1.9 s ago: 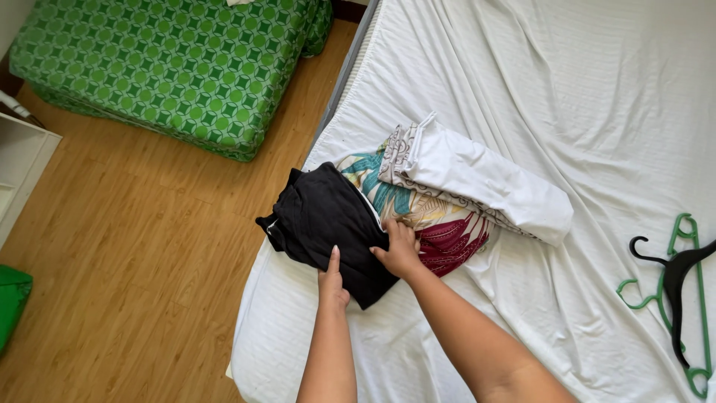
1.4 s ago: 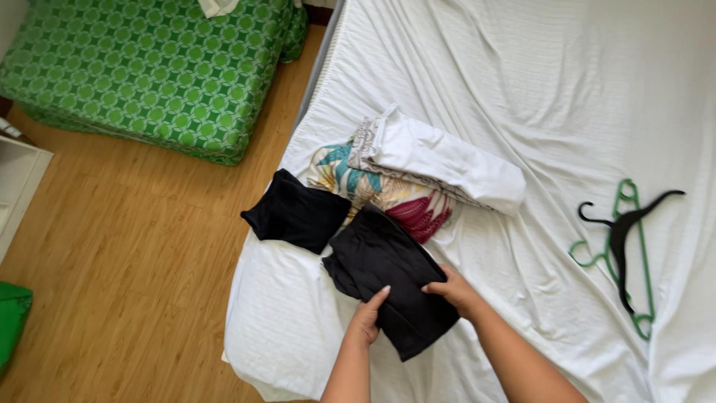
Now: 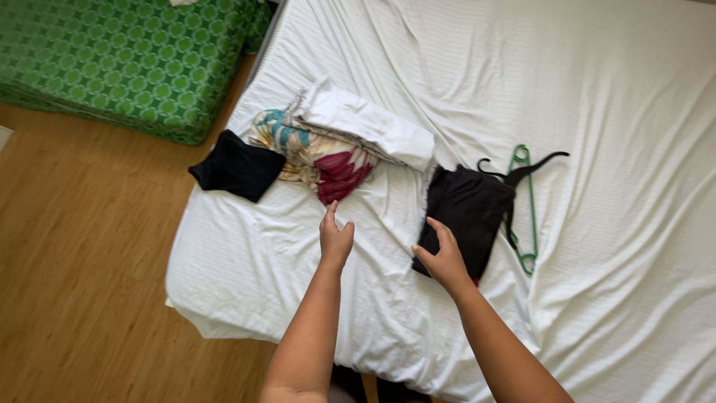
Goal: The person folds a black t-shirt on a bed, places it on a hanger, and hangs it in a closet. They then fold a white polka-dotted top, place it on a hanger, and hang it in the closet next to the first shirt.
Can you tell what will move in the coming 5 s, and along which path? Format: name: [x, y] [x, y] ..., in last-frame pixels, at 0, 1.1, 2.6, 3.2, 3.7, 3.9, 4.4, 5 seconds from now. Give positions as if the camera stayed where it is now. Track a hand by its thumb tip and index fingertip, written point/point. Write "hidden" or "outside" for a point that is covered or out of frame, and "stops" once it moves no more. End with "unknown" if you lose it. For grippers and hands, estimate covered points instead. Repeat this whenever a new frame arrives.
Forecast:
black ACTIVE t-shirt: [237, 167] [236, 179] [345, 211] [579, 273] [618, 251] [617, 237] [614, 220] [537, 238]
left hand: [351, 222]/[334, 201] [244, 205]/[243, 211] [337, 206]/[345, 181] [495, 209]/[502, 252] [584, 231]/[590, 223] [573, 195]/[583, 199] [490, 162]/[493, 148] [529, 223]/[536, 201]
right hand: [414, 247]/[430, 219] [256, 193]/[276, 166] [373, 209]/[391, 185] [637, 266]/[633, 253] [640, 265]/[604, 253] [636, 253]/[622, 239] outside [514, 245]/[520, 224]

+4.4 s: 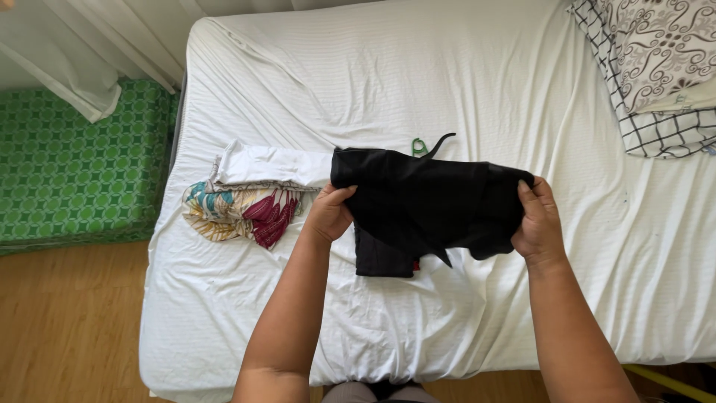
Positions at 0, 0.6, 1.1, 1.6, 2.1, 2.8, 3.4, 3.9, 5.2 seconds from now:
black ACTIVE t-shirt: [431, 204] [387, 233] [393, 230] [439, 209] [397, 205] [396, 226] [399, 242] [393, 231] [375, 244]
black plastic hanger: [433, 151] [433, 151] [433, 151] [433, 151] [433, 151] [433, 151] [433, 151] [430, 172] [373, 202]
left hand: [353, 186]/[353, 176] [386, 222]/[387, 205] [371, 225]/[358, 207] [342, 199]/[351, 187] [320, 170]/[316, 149] [332, 208]/[332, 174] [359, 237]/[363, 207] [355, 227]/[358, 196] [365, 222]/[376, 199]
right hand: [521, 183]/[519, 178] [387, 241]/[390, 224] [433, 202]/[439, 200] [529, 165]/[554, 167] [496, 182]/[492, 166] [439, 226]/[438, 221] [425, 221]/[423, 216] [436, 220]/[437, 212] [401, 228]/[413, 207]

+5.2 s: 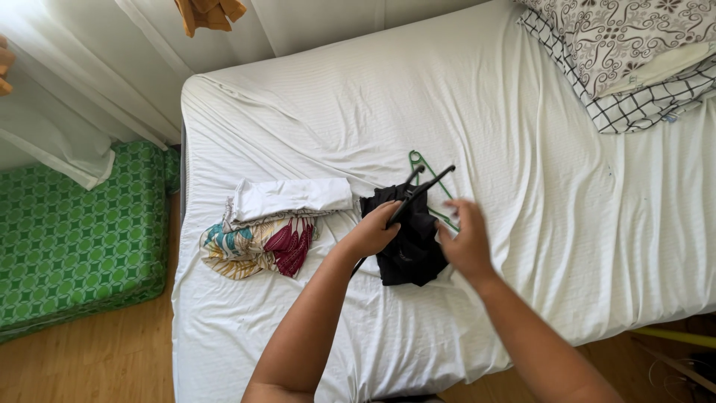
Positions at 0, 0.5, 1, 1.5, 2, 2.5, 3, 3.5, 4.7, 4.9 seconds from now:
black ACTIVE t-shirt: [412, 244] [410, 245] [398, 226] [397, 226] [389, 246] [389, 247] [389, 239] [396, 228] [421, 231] [427, 228]
black plastic hanger: [405, 205] [421, 216] [448, 196] [409, 201] [404, 225] [412, 236] [398, 224] [370, 196] [405, 187] [424, 186]
left hand: [399, 225]/[405, 203] [398, 231]/[402, 204] [360, 198]/[364, 175] [398, 211]/[402, 183] [393, 217]/[397, 200] [401, 221]/[409, 205] [388, 213]/[394, 196] [359, 191]/[356, 179] [373, 210]/[352, 170] [352, 214]/[349, 199]
right hand: [437, 224]/[445, 203] [441, 216]/[446, 207] [488, 222]/[490, 220] [431, 213]/[433, 213] [426, 230]/[419, 232] [456, 236]/[415, 222] [450, 244]/[436, 230] [480, 232]/[478, 227] [479, 192]/[478, 188] [492, 197]/[489, 190]

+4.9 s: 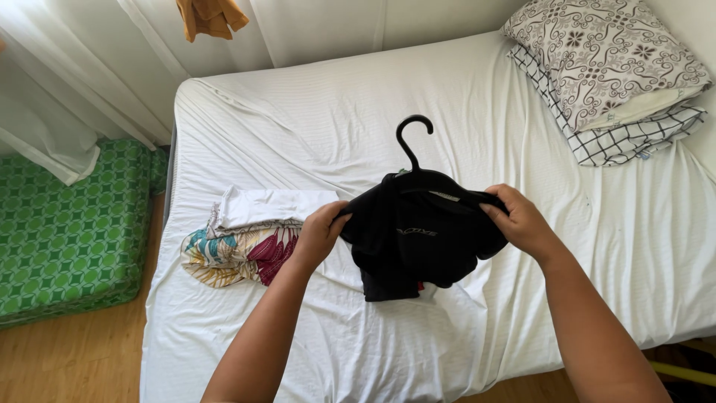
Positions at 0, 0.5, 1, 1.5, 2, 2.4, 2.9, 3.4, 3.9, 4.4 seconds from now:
black ACTIVE t-shirt: [421, 233] [420, 239] [432, 238] [474, 242] [629, 292] outside outside outside hidden hidden
black plastic hanger: [423, 180] [437, 183] [440, 182] [516, 177] [705, 227] outside outside hidden hidden hidden
left hand: [349, 217]/[347, 203] [339, 204]/[338, 202] [361, 227]/[362, 193] [413, 209]/[419, 195] [549, 239]/[563, 222] outside outside outside unknown
right hand: [483, 205]/[480, 199] [484, 221]/[483, 195] [499, 213]/[491, 199] [568, 220]/[581, 206] outside outside unknown

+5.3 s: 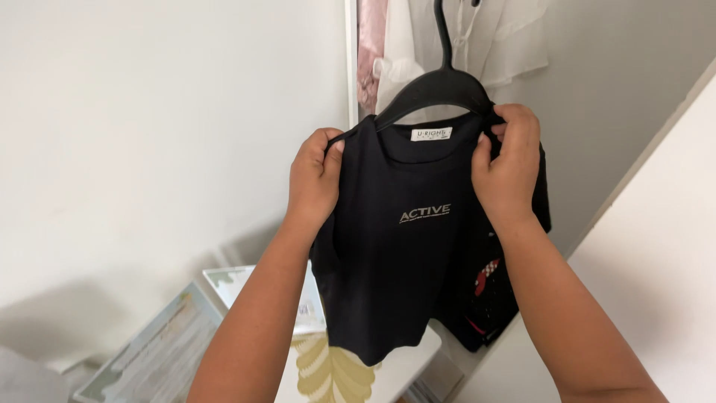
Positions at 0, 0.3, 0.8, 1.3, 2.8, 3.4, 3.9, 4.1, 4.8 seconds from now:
black ACTIVE t-shirt: [403, 235] [417, 158] [463, 87] [480, 53] [448, 59] [451, 56] [451, 60] [450, 52] [473, 45]
black plastic hanger: [444, 86] [460, 13] outside outside outside outside outside outside hidden
left hand: [340, 141]/[344, 141] [365, 68]/[370, 68] [410, 7]/[412, 7] outside outside outside outside outside [357, 96]/[370, 73]
right hand: [486, 139]/[496, 111] [456, 96]/[470, 75] [425, 8]/[446, 2] outside outside outside outside outside [442, 31]/[467, 4]

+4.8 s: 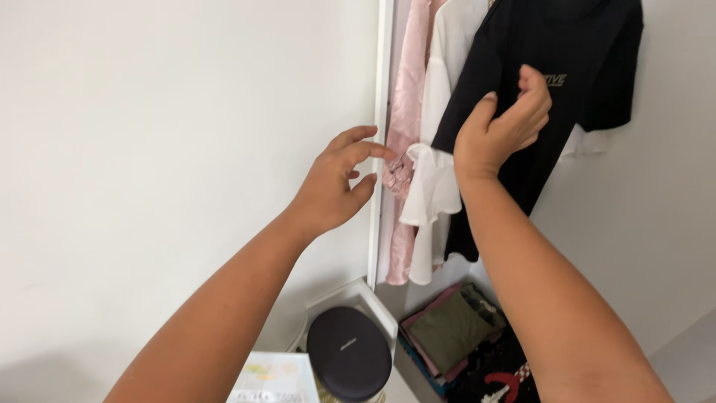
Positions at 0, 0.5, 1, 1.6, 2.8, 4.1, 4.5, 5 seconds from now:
left hand: [371, 180]/[390, 154] [344, 337]/[371, 303] outside outside unknown
right hand: [493, 99]/[531, 69] [390, 260]/[419, 227] outside outside unknown

